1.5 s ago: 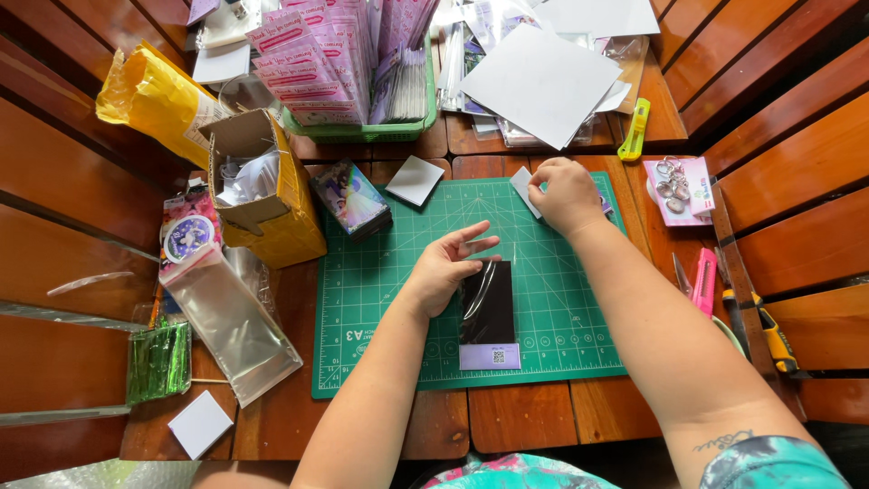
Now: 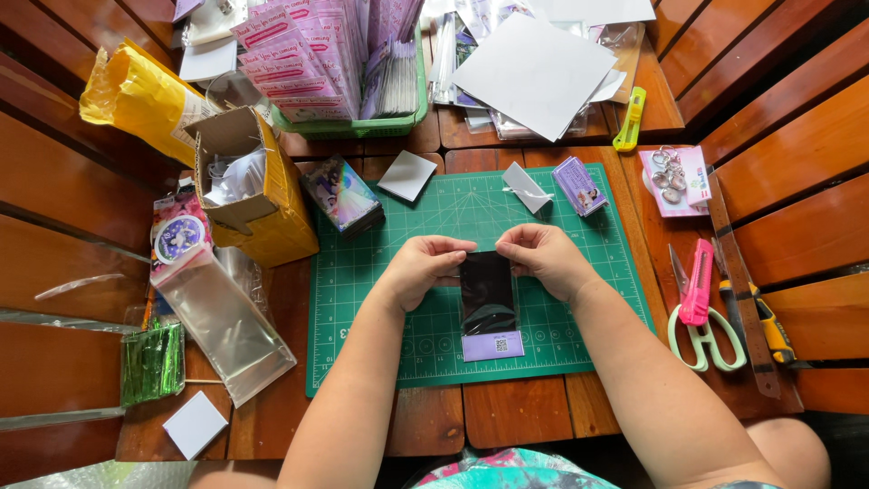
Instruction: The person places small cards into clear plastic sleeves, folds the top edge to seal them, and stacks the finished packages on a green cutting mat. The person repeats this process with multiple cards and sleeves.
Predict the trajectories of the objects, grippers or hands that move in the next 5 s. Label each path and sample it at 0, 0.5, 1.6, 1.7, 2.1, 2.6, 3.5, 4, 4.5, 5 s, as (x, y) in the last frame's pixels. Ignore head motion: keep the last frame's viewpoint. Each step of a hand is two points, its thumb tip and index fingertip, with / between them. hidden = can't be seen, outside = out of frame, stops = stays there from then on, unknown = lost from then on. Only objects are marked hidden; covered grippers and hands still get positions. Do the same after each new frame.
holographic card in clear sleeve with purple header: (489, 304) (495, 308) (489, 310) (489, 310) (491, 303) (486, 294) (493, 281) (488, 279) (505, 233) (488, 255)
left hand: (467, 257)/(473, 247) (466, 255)/(471, 245) (480, 253)/(461, 261) (481, 258)/(460, 262) (474, 269)/(459, 247) (481, 256)/(483, 243) (477, 274)/(461, 214) (461, 227)/(468, 230) (425, 214)/(452, 246) (469, 237)/(467, 225)
right hand: (496, 248)/(499, 245) (505, 249)/(507, 240) (488, 250)/(502, 257) (485, 253)/(501, 257) (494, 261)/(508, 247) (492, 250)/(502, 235) (503, 268)/(502, 244) (505, 242)/(510, 237) (538, 223)/(545, 211) (525, 253)/(527, 233)

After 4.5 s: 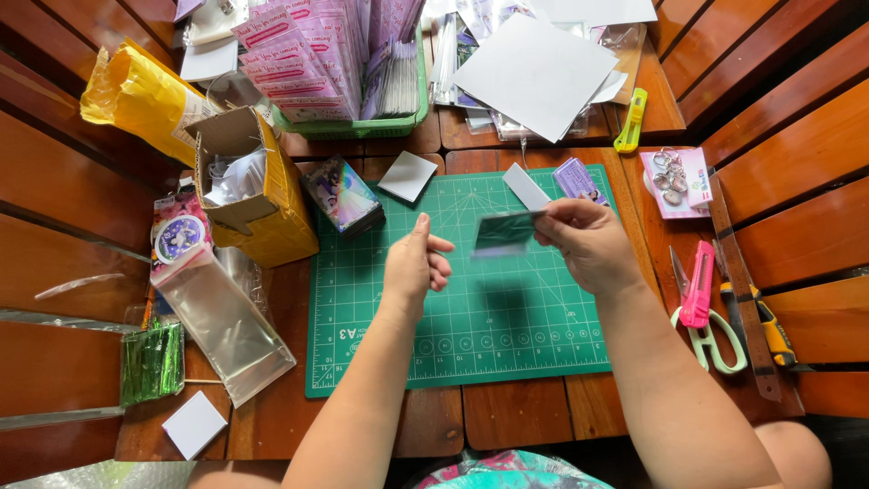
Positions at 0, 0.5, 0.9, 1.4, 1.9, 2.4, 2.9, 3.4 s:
holographic card in clear sleeve with purple header: (505, 234) (488, 255) (482, 267) (482, 276) (489, 208) (375, 58) hidden hidden
left hand: (424, 215)/(451, 247) (469, 237)/(467, 226) (482, 238)/(478, 246) (479, 254)/(477, 254) (417, 219)/(417, 226) (461, 238)/(455, 246) stops
right hand: (538, 224)/(545, 212) (524, 253)/(527, 234) (494, 269)/(499, 255) (496, 275)/(499, 262) (507, 228)/(501, 215) (377, 66)/(379, 50) (469, 96)/(476, 94) (521, 150)/(524, 148)

